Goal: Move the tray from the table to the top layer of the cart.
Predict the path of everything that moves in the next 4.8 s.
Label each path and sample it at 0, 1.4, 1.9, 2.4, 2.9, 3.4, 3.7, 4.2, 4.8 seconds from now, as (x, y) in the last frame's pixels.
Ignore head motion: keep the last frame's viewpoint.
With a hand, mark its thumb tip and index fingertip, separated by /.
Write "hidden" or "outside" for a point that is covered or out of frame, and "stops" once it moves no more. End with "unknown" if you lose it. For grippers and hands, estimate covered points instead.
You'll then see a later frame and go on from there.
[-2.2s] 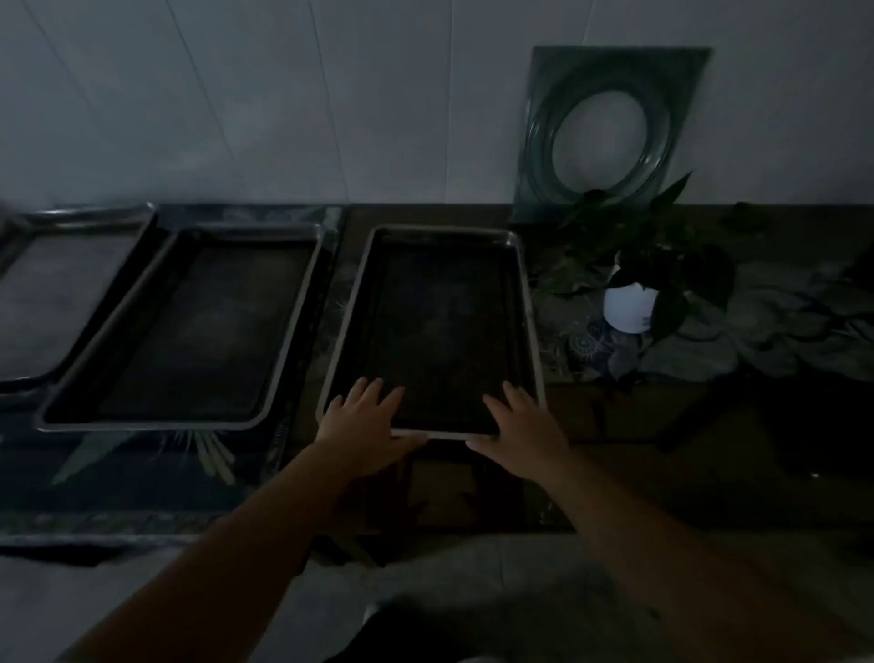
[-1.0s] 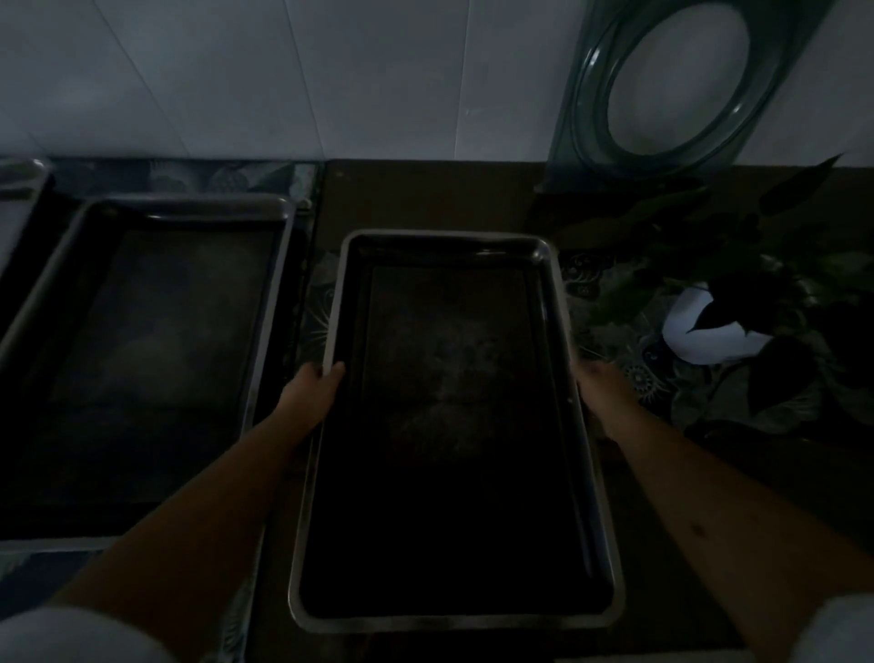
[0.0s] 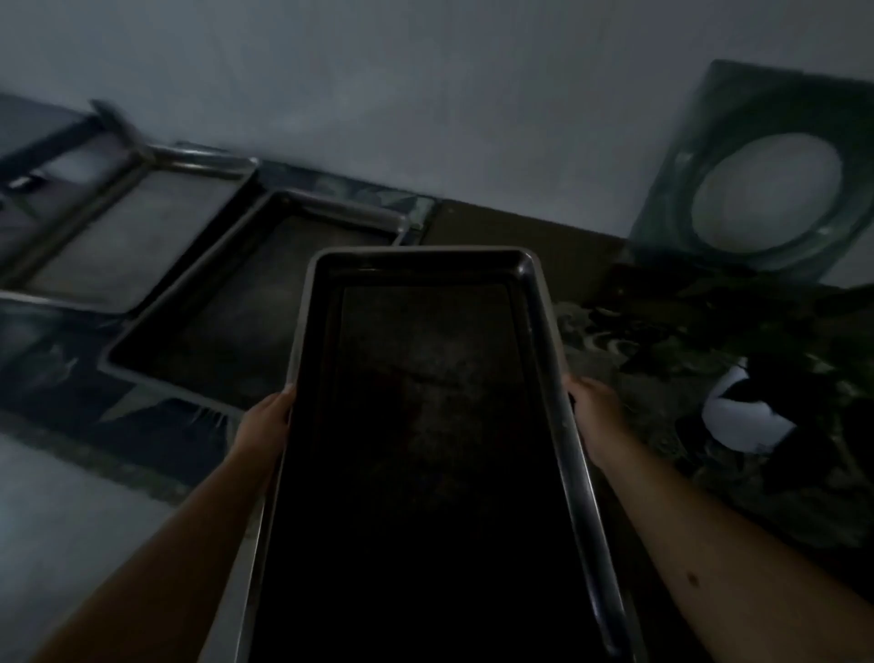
dark metal tray: (430, 444) outside outside outside outside outside outside outside outside
left hand: (300, 391)/(313, 406) outside outside outside outside outside outside outside outside
right hand: (561, 378)/(551, 392) outside outside outside outside outside outside outside outside

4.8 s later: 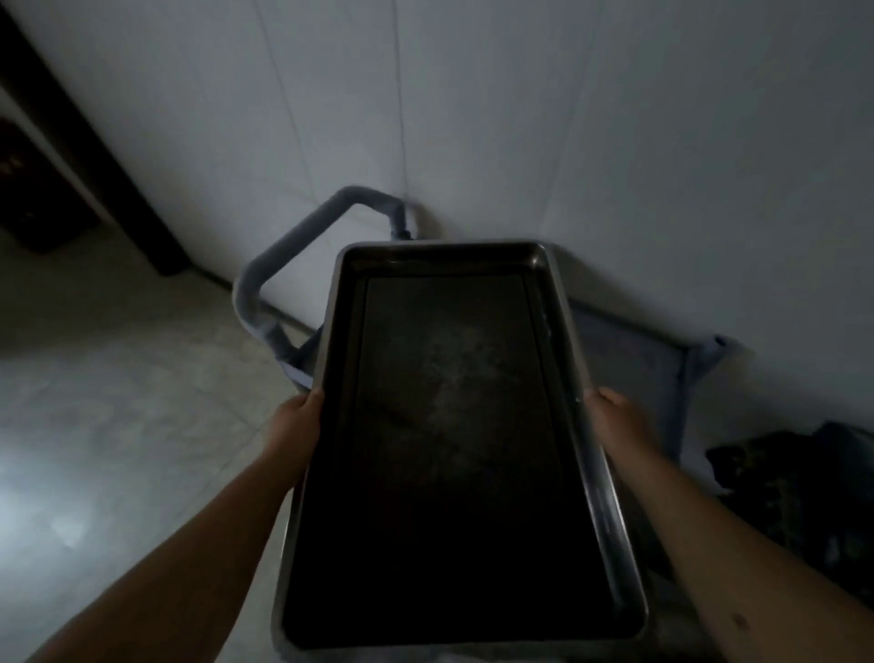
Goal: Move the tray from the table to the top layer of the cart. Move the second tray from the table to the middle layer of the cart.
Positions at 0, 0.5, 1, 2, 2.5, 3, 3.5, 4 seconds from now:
dark metal tray: (451, 424) (448, 388) (454, 382) (474, 349) (491, 351) (472, 355) stops
left hand: (326, 384)/(337, 413) (331, 409)/(354, 415) (359, 413)/(379, 420) (441, 424)/(446, 431) (457, 427)/(455, 441) (401, 491)/(412, 423) (354, 648)/(395, 537) unknown
right hand: (588, 393)/(582, 413) (533, 314)/(532, 327) (562, 337)/(574, 329) (642, 515)/(636, 515) (644, 495)/(645, 491) (475, 523)/(538, 501) outside unknown

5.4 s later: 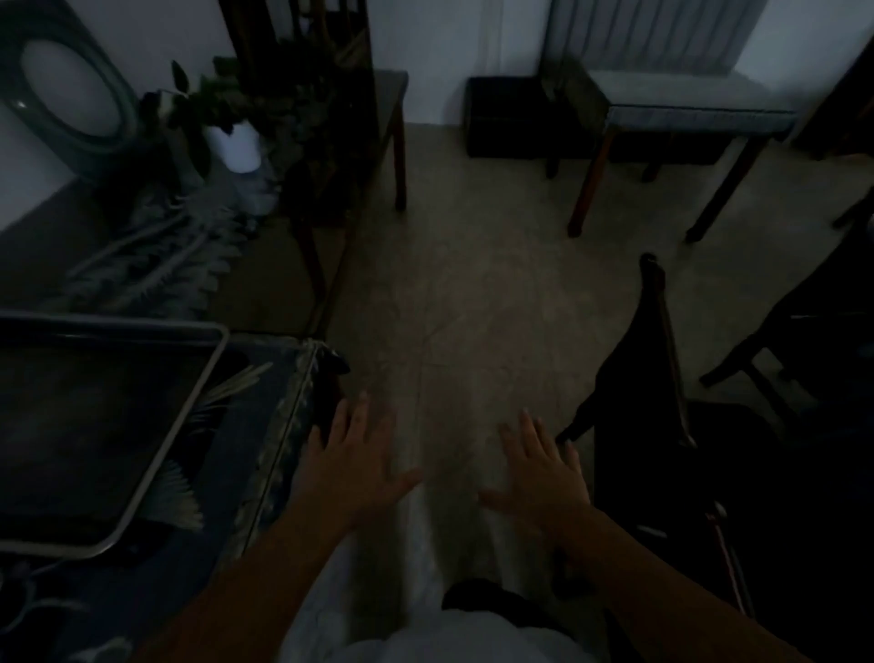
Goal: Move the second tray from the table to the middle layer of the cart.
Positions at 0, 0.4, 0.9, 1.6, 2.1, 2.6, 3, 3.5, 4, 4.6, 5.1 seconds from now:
dark metal tray: (75, 424) (75, 424) (75, 424) (103, 420) (170, 429) (199, 445) (156, 428) (123, 546) outside outside hidden
left hand: (423, 465)/(388, 400) (272, 418)/(206, 410) (158, 457)/(102, 472) (216, 479)/(217, 502) (84, 470)/(57, 503) (39, 519)/(61, 533) outside outside outside outside unknown
right hand: (474, 488)/(506, 416) (335, 391)/(316, 339) (200, 413)/(181, 380) (250, 402)/(256, 380) (196, 352)/(190, 333) (166, 313)/(177, 326) (112, 272)/(121, 287) outside/(15, 394) outside outside unknown

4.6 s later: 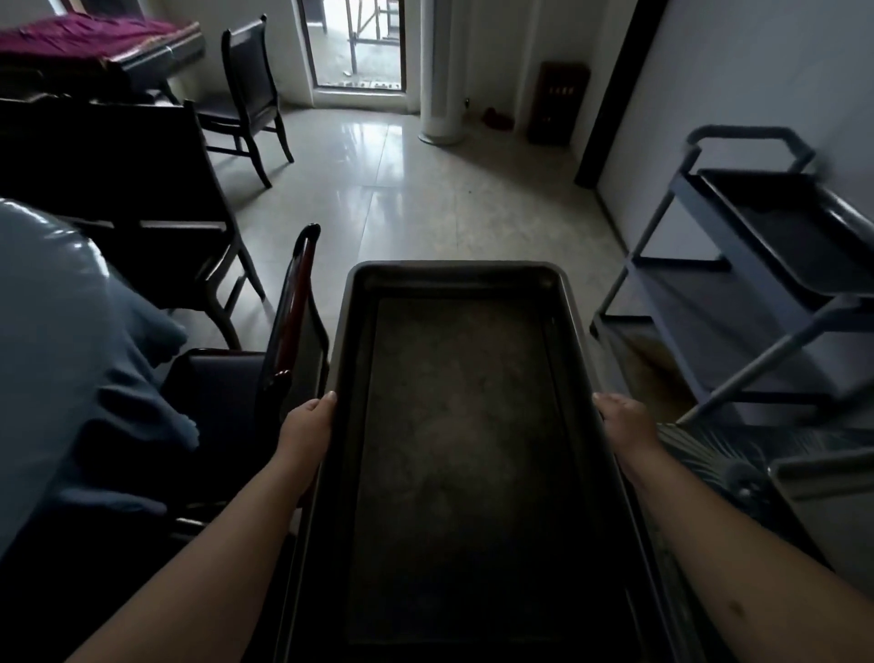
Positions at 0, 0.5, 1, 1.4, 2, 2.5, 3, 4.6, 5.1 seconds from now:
dark metal tray: (464, 451) (484, 281) (488, 187) (537, 180) (570, 191) (559, 207) (585, 225) (662, 326) (660, 318)
left hand: (333, 393)/(347, 416) (385, 253)/(396, 268) (423, 153)/(428, 164) (500, 132)/(498, 150) (558, 145)/(550, 159) (576, 164)/(565, 175) (593, 189)/(581, 196) (649, 269)/(646, 273) unknown
right hand: (593, 393)/(583, 404) (570, 251)/(565, 263) (568, 182)/(562, 194) (614, 194)/(604, 205) (639, 218)/(626, 227) (607, 248)/(595, 260) (622, 281)/(608, 288) (726, 343)/(721, 353) (684, 341)/(693, 350)

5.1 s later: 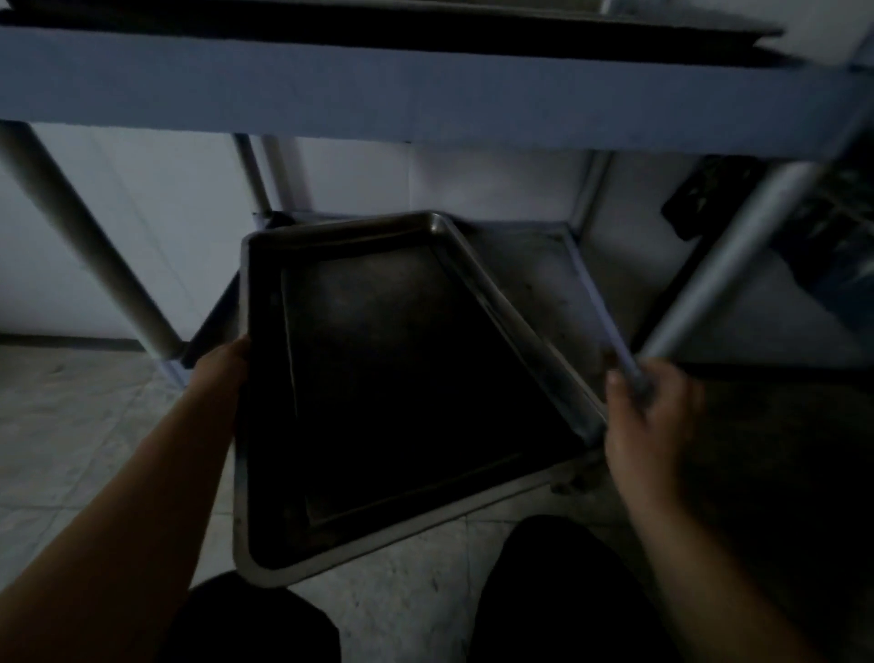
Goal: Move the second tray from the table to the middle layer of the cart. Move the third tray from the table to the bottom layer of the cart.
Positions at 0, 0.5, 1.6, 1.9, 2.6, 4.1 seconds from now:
dark metal tray: (399, 373) (401, 373) (397, 309) (420, 303) (421, 280) (429, 294)
right hand: (609, 373)/(632, 363) (611, 434)/(598, 449) (576, 334)/(594, 330) (467, 374)/(482, 374) (483, 341)/(495, 343) unknown

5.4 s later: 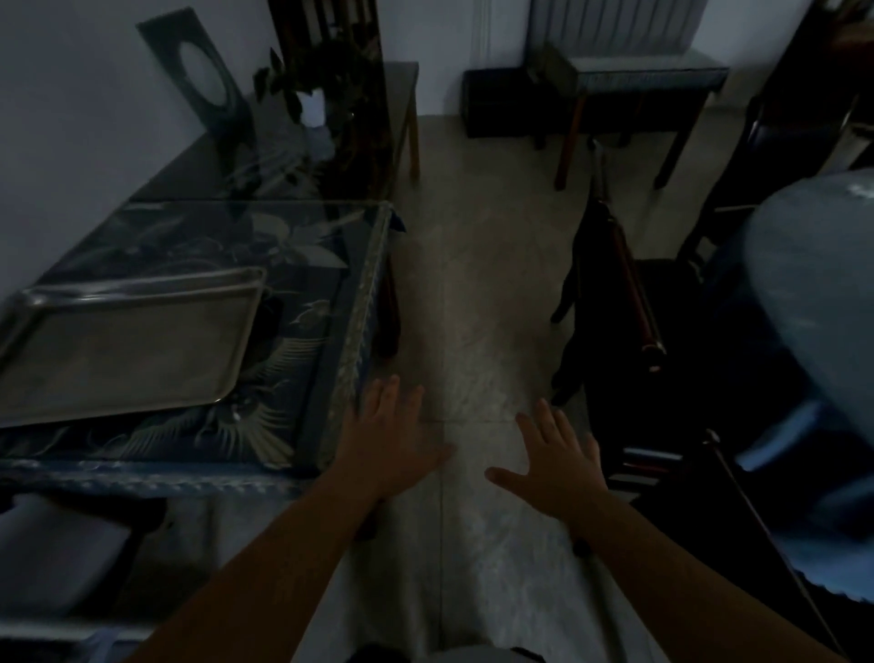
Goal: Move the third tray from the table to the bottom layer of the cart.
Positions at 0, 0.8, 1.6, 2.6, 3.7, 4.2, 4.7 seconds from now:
shiny silver metal tray: (123, 349) (123, 349) (123, 349) (201, 368) (289, 394) (273, 428) (441, 476)
left hand: (453, 443)/(415, 380) (476, 246)/(452, 235) (318, 291)/(264, 328) (305, 345)/(307, 359) (187, 381)/(208, 388) (264, 425)/(280, 407) (575, 396)/(561, 382)
right hand: (484, 467)/(522, 407) (497, 272)/(523, 261) (342, 267)/(311, 259) (319, 306)/(318, 294) (243, 265)/(255, 274) (220, 284)/(236, 292) (313, 409)/(321, 413)

